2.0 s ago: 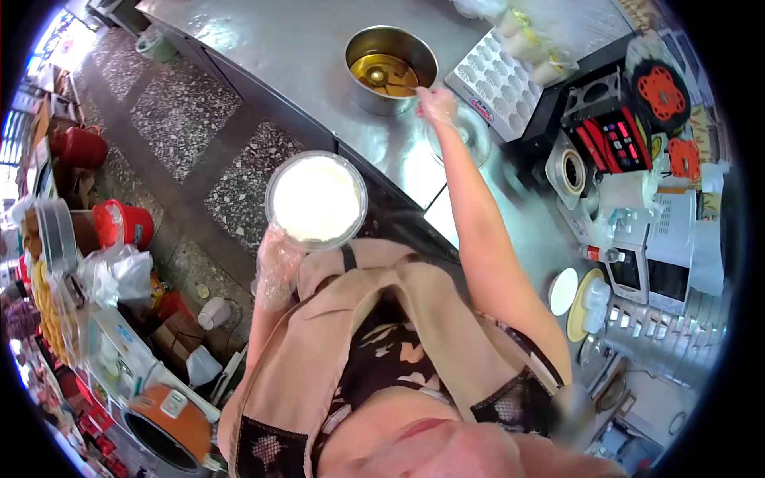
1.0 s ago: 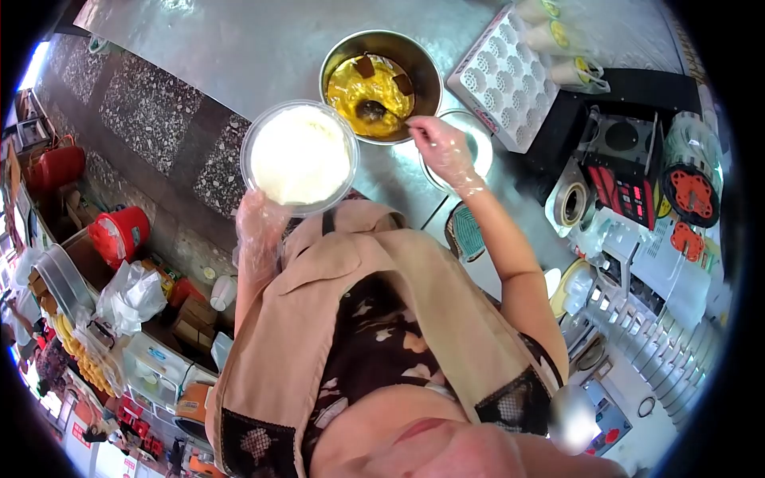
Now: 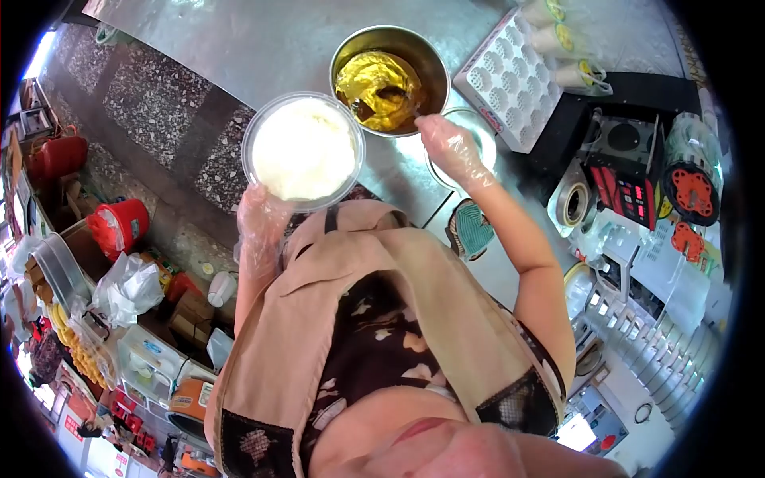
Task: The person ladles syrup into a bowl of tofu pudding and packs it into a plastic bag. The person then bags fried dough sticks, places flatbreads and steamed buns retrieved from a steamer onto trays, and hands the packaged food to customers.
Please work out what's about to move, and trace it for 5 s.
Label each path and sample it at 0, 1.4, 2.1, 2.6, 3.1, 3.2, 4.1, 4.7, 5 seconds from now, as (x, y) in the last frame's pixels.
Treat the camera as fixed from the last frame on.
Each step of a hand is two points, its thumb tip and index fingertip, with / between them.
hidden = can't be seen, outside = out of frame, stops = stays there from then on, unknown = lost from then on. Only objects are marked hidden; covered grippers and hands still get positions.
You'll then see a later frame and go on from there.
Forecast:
clear plastic bowl of tofu pudding: (304, 151) (300, 149) (297, 150) (296, 149) (295, 148) (295, 148) (301, 149) (292, 157) (290, 162)
steel syrup ladle: (400, 102) (398, 127) (388, 101) (394, 84) (394, 82) (395, 85) (403, 98) (378, 83) (388, 91)
right hand: (423, 130)/(417, 122) (424, 145)/(422, 142) (408, 124)/(401, 118) (423, 101)/(419, 98) (418, 96)/(415, 93) (416, 96)/(413, 93) (421, 115)/(417, 111) (402, 105)/(395, 97) (414, 112)/(405, 105)

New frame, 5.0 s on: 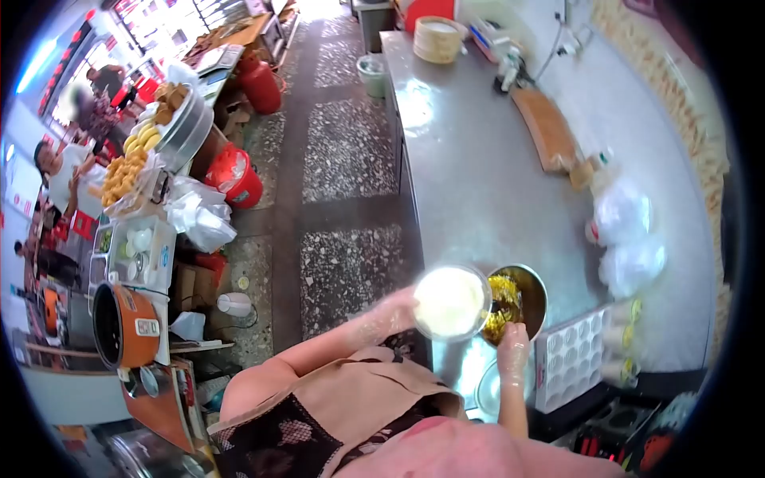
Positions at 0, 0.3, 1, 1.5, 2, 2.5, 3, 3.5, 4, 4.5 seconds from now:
clear plastic bowl of tofu pudding: (451, 302) (448, 297) (440, 289) (440, 287) (449, 287) (452, 287) (446, 289) (462, 294) (480, 297) (461, 290)
steel syrup ladle: (508, 311) (510, 315) (509, 298) (510, 299) (505, 302) (525, 296) (506, 302) (530, 313) (522, 299) (527, 302)
left hand: (418, 301)/(440, 288) (414, 297)/(436, 283) (410, 291)/(426, 282) (413, 289)/(429, 277) (417, 287)/(434, 279) (423, 287)/(439, 279) (415, 290)/(430, 283) (435, 295)/(451, 290) (453, 298)/(468, 291) (435, 293)/(449, 285)
right hand: (511, 334)/(510, 326) (521, 337)/(519, 335) (513, 320)/(512, 315) (512, 317)/(512, 313) (515, 324)/(514, 321) (531, 322)/(533, 319) (525, 318)/(520, 318) (564, 326)/(559, 327) (543, 339)/(544, 334) (529, 321)/(532, 317)

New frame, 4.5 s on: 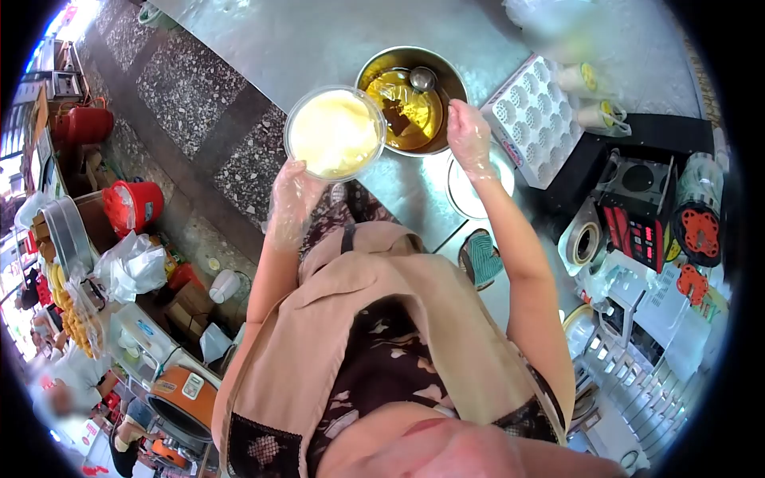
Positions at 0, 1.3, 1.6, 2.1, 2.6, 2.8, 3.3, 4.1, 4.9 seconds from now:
clear plastic bowl of tofu pudding: (335, 133) (359, 124) (343, 134) (271, 264) (258, 384) (265, 411) (279, 431) (283, 423) (283, 423)
steel syrup ladle: (434, 88) (394, 104) (436, 104) (395, 124) hidden hidden hidden hidden hidden
left hand: (303, 162)/(320, 135) (321, 148)/(339, 124) (296, 165)/(313, 140) (257, 326)/(258, 288) (271, 426)/(257, 402) (275, 440)/(264, 422) (285, 453)/(281, 441) (297, 431)/(297, 420) (497, 392)/(498, 384)
right hand: (452, 108)/(453, 102) (459, 161)/(456, 146) (494, 150)/(488, 143) (432, 131)/(439, 123) (234, 387)/(235, 378) (244, 419)/(245, 414) (262, 434)/(263, 433) (291, 455)/(280, 446) (573, 341)/(575, 339)

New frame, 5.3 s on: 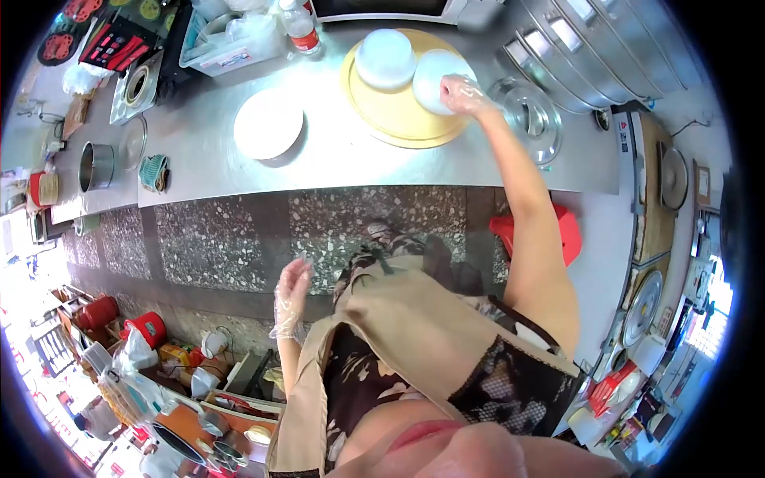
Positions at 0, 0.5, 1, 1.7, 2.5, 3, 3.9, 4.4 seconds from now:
clear round plastic lid: (443, 81) (237, 378) (251, 458) (252, 454) (252, 449) stops
left hand: (305, 275)/(301, 261) (236, 384)/(223, 372) (259, 464)/(260, 466) (260, 461)/(260, 467) (251, 449)/(249, 455) (235, 439)/(236, 447) (180, 385)/(182, 384) (179, 394)/(181, 391)
right hand: (444, 92)/(446, 93) (244, 373)/(243, 368) (237, 446)/(236, 443) (242, 448)/(235, 449) (250, 454)/(242, 453) (196, 410)/(192, 407) (170, 381)/(178, 380) (173, 389)/(175, 386)

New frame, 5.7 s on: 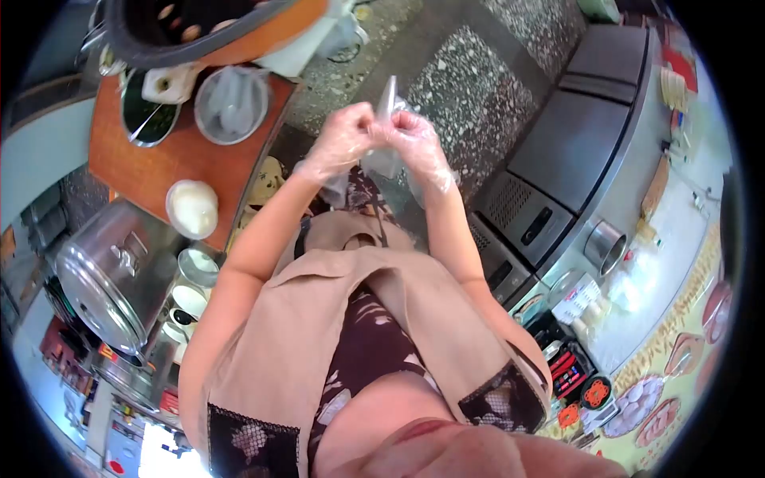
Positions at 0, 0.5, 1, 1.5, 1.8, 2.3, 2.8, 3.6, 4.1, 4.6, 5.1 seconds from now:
clear plastic bowl of tofu pudding: (192, 209) (192, 209) (189, 209) (198, 220) (168, 231) (178, 208) stops
clear round plastic lid: (191, 209) (191, 209) (187, 210) (196, 220) (168, 230) (178, 207) stops
clear plastic carrier bag: (385, 129) (176, 276) (190, 287) (157, 214) (173, 202) (171, 215) (164, 219) (165, 219) (165, 220) (167, 218) (170, 214)
left hand: (381, 135)/(358, 132) (165, 278)/(162, 275) (170, 294)/(172, 284) (154, 240)/(144, 225) (180, 226)/(170, 213) (169, 242)/(142, 232) (161, 252)/(137, 235) (162, 252)/(138, 237) (164, 254)/(142, 237) (164, 255)/(143, 240) (169, 250)/(144, 243)
right hand: (383, 131)/(388, 132) (230, 246)/(204, 222) (204, 198)/(212, 195) (225, 204)/(232, 208) (191, 220)/(197, 223) (198, 187)/(205, 182) (215, 112)/(223, 108) (220, 97)/(222, 94) (229, 111)/(229, 110) (231, 117)/(233, 113) (212, 131)/(216, 127)

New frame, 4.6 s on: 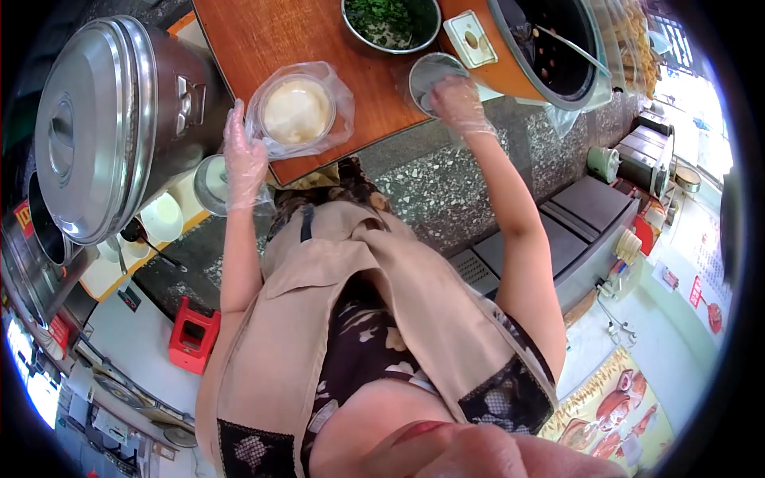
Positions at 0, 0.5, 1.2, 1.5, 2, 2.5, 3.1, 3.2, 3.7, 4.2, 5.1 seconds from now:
clear plastic bowl of tofu pudding: (296, 111) (296, 111) (296, 111) (284, 121) (311, 112) (386, 94) hidden hidden hidden hidden hidden
clear round plastic lid: (296, 110) (296, 110) (296, 110) (284, 120) (312, 108) (387, 83) hidden hidden hidden hidden hidden
clear plastic carrier bag: (302, 110) (301, 110) (292, 120) (278, 128) (286, 165) (424, 86) hidden hidden hidden hidden hidden
translucent plastic spoon: hidden (434, 93) (279, 125) hidden hidden hidden hidden hidden hidden hidden hidden
left hand: (252, 142)/(241, 105) (256, 142)/(230, 111) (257, 168)/(259, 176) (243, 154)/(252, 148) (278, 132)/(298, 128) outside/(461, 23) unknown
right hand: (437, 97)/(438, 95) (439, 97)/(440, 96) (330, 78)/(346, 84) (318, 91)/(316, 101) (270, 137)/(281, 139) (583, 106)/(586, 83) (622, 131)/(615, 123) (621, 129)/(614, 123) (628, 128)/(619, 124) (635, 169)/(630, 166) (661, 105)/(658, 102)

